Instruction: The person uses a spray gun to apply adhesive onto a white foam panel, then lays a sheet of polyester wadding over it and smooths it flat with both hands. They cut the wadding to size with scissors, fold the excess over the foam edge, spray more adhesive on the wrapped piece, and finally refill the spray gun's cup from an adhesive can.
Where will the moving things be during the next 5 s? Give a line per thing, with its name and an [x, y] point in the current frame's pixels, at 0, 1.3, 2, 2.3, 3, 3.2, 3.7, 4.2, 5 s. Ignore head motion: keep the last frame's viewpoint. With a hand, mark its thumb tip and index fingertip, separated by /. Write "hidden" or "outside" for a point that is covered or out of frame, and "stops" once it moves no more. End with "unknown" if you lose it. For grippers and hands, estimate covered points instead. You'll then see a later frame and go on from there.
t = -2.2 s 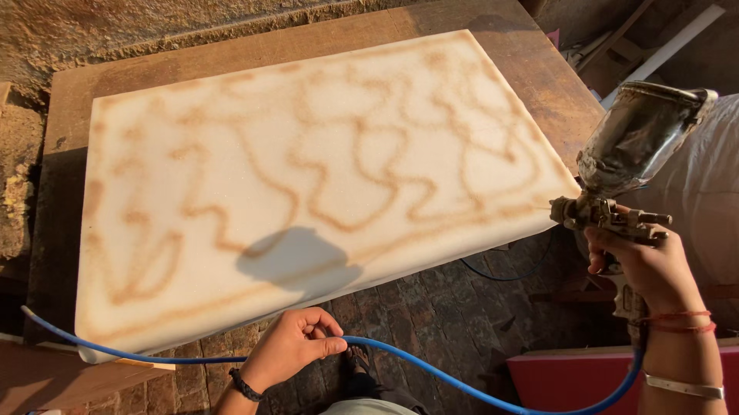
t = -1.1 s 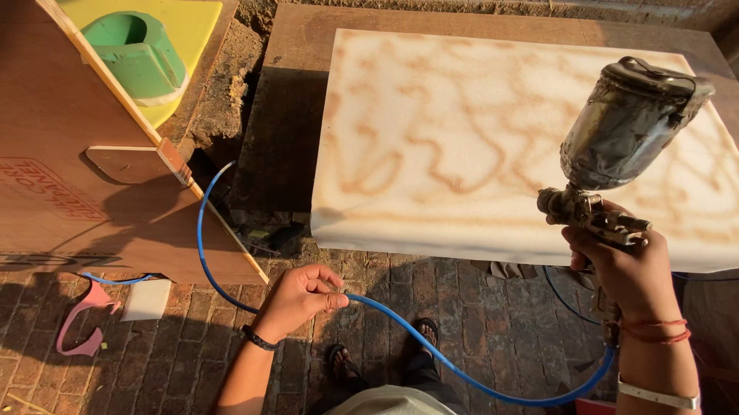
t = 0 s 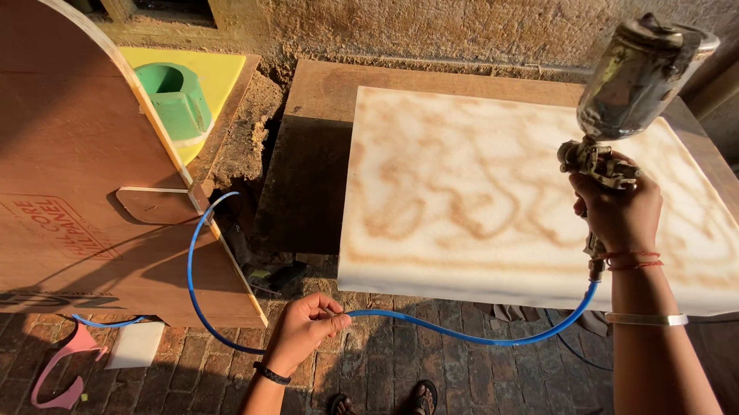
metal spray gun with cup: [606, 133] outside outside outside outside [729, 246] [575, 169] [500, 94] [261, 109]
blue air hose: [369, 312] [570, 335] [622, 341] [634, 330] [610, 351] [532, 341] [367, 335] [312, 306] [234, 350]
left hand: [347, 317]/[340, 314] [560, 335]/[546, 327] [614, 340]/[600, 333] [618, 332]/[606, 329] [611, 350]/[594, 340] [527, 339]/[513, 330] [350, 351]/[345, 351] [286, 324]/[283, 327] [187, 334]/[182, 333]
right hand: [573, 177]/[576, 170] outside outside outside outside [723, 288]/[714, 274] [553, 210]/[556, 205] [481, 137]/[484, 131] [249, 129]/[264, 129]

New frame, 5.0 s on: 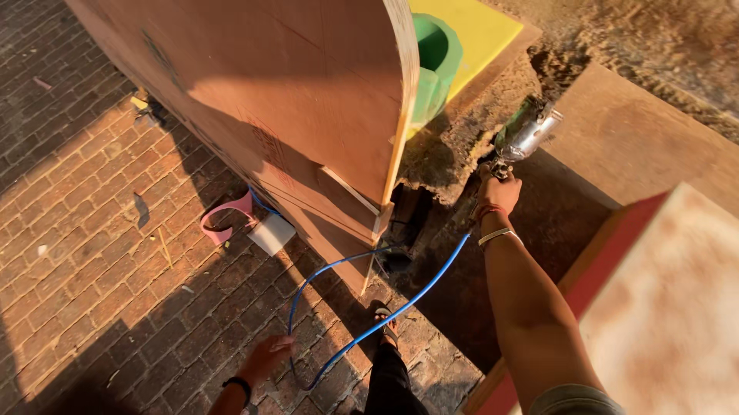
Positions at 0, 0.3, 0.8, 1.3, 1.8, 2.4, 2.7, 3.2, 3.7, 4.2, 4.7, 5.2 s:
metal spray gun with cup: [517, 145] [501, 126] hidden hidden hidden hidden hidden hidden hidden hidden [537, 171] [537, 171]
blue air hose: [323, 371] [342, 368] outside stops
left hand: [297, 344]/[294, 332] [288, 325]/[288, 317] [235, 372]/[237, 365] outside outside outside outside outside outside outside outside outside
right hand: [484, 163]/[500, 168] [470, 158]/[502, 160] [347, 231]/[358, 215] outside outside outside outside outside outside outside outside outside

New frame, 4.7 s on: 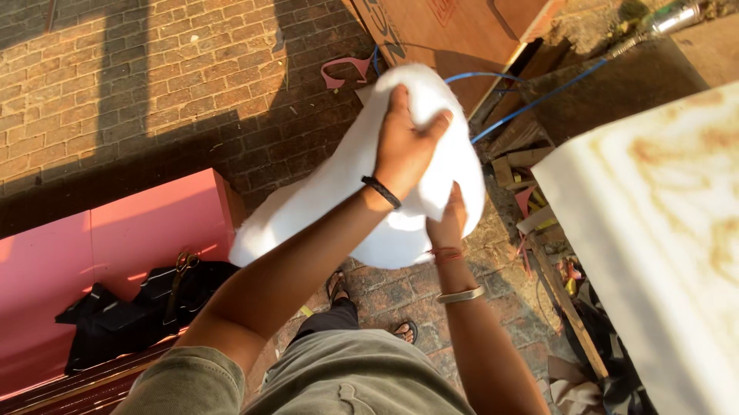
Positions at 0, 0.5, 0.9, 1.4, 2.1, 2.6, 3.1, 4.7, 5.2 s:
white polyester wadding sheet: [364, 190] [396, 226] [429, 306] [493, 394] outside outside outside outside [718, 224]
left hand: [443, 116]/[408, 89] [435, 145]/[435, 109] [486, 277]/[506, 203] [444, 257]/[460, 252] [710, 194]/[716, 190] [556, 282]/[606, 247] [591, 138]/[601, 99] outside [655, 134]/[634, 132]
right hand: [417, 186]/[462, 166] [489, 235]/[500, 205] [545, 257]/[548, 253] outside outside outside outside outside outside

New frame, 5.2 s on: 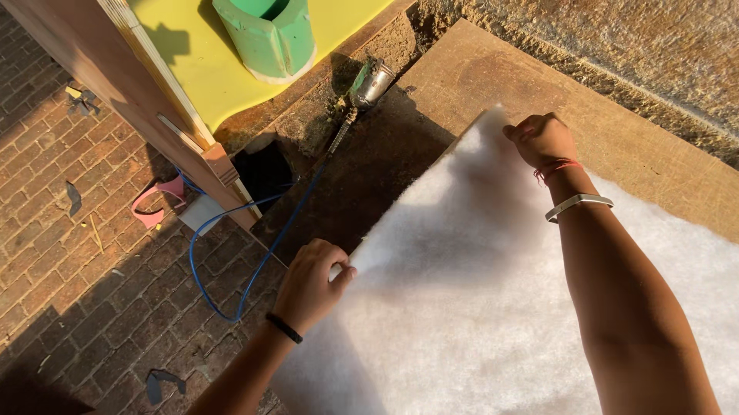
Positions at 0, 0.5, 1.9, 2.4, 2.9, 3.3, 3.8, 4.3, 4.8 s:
white polyester wadding sheet: [497, 294] [514, 271] [429, 318] [440, 353] outside outside outside outside outside
left hand: [360, 268]/[346, 266] [376, 293]/[366, 293] [277, 409]/[284, 381] [277, 393]/[280, 380] [260, 372]/[252, 349] outside outside outside outside
right hand: [511, 130]/[522, 133] [590, 79]/[592, 97] [386, 224]/[393, 182] [323, 303]/[334, 251] outside outside unknown

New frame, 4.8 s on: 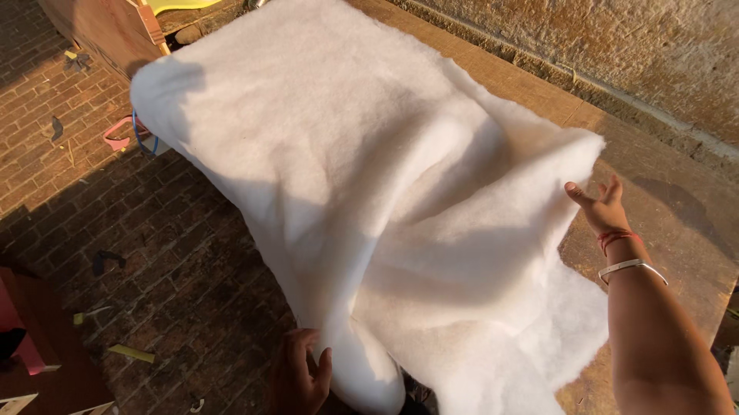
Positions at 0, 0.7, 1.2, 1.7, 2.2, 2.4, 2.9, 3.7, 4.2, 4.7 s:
white polyester wadding sheet: [381, 207] [415, 194] [445, 196] [427, 216] [441, 215] [441, 216] [428, 178] [384, 170] [377, 154] [359, 141]
left hand: [333, 353]/[319, 325] [349, 338]/[343, 321] outside outside outside outside [417, 231]/[394, 204] [394, 309]/[390, 284] [293, 202]/[295, 184] [330, 101]/[335, 79]
right hand: [566, 184]/[620, 174] [555, 144]/[549, 140] [573, 117]/[579, 114] [569, 179]/[577, 170] [581, 173]/[583, 162] [569, 185]/[573, 168] [490, 156]/[503, 129] [427, 169]/[444, 140] [404, 110]/[437, 86] [400, 73]/[438, 59]

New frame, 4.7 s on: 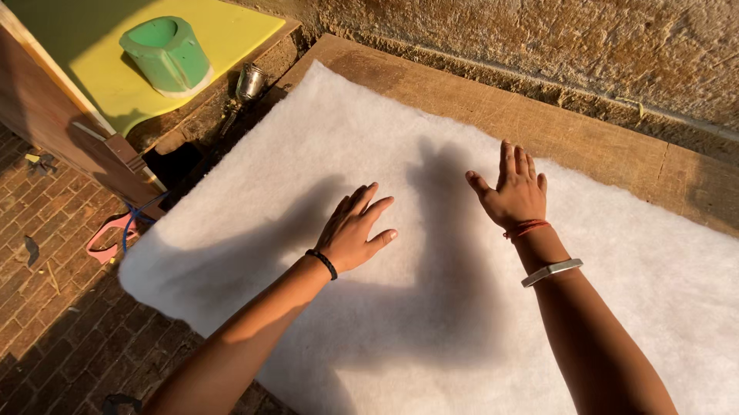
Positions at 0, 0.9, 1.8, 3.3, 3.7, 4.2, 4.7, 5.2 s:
white polyester wadding sheet: [439, 271] [396, 217] [461, 285] [424, 336] [408, 351] [442, 358] [504, 379] [487, 350]
left hand: [395, 232]/[390, 197] [373, 123]/[375, 104] [516, 243]/[526, 206] outside outside outside/[401, 351] outside outside/[506, 385]
right hand: [472, 173]/[511, 143] [413, 157]/[444, 142] [537, 250]/[570, 228] outside outside outside outside outside

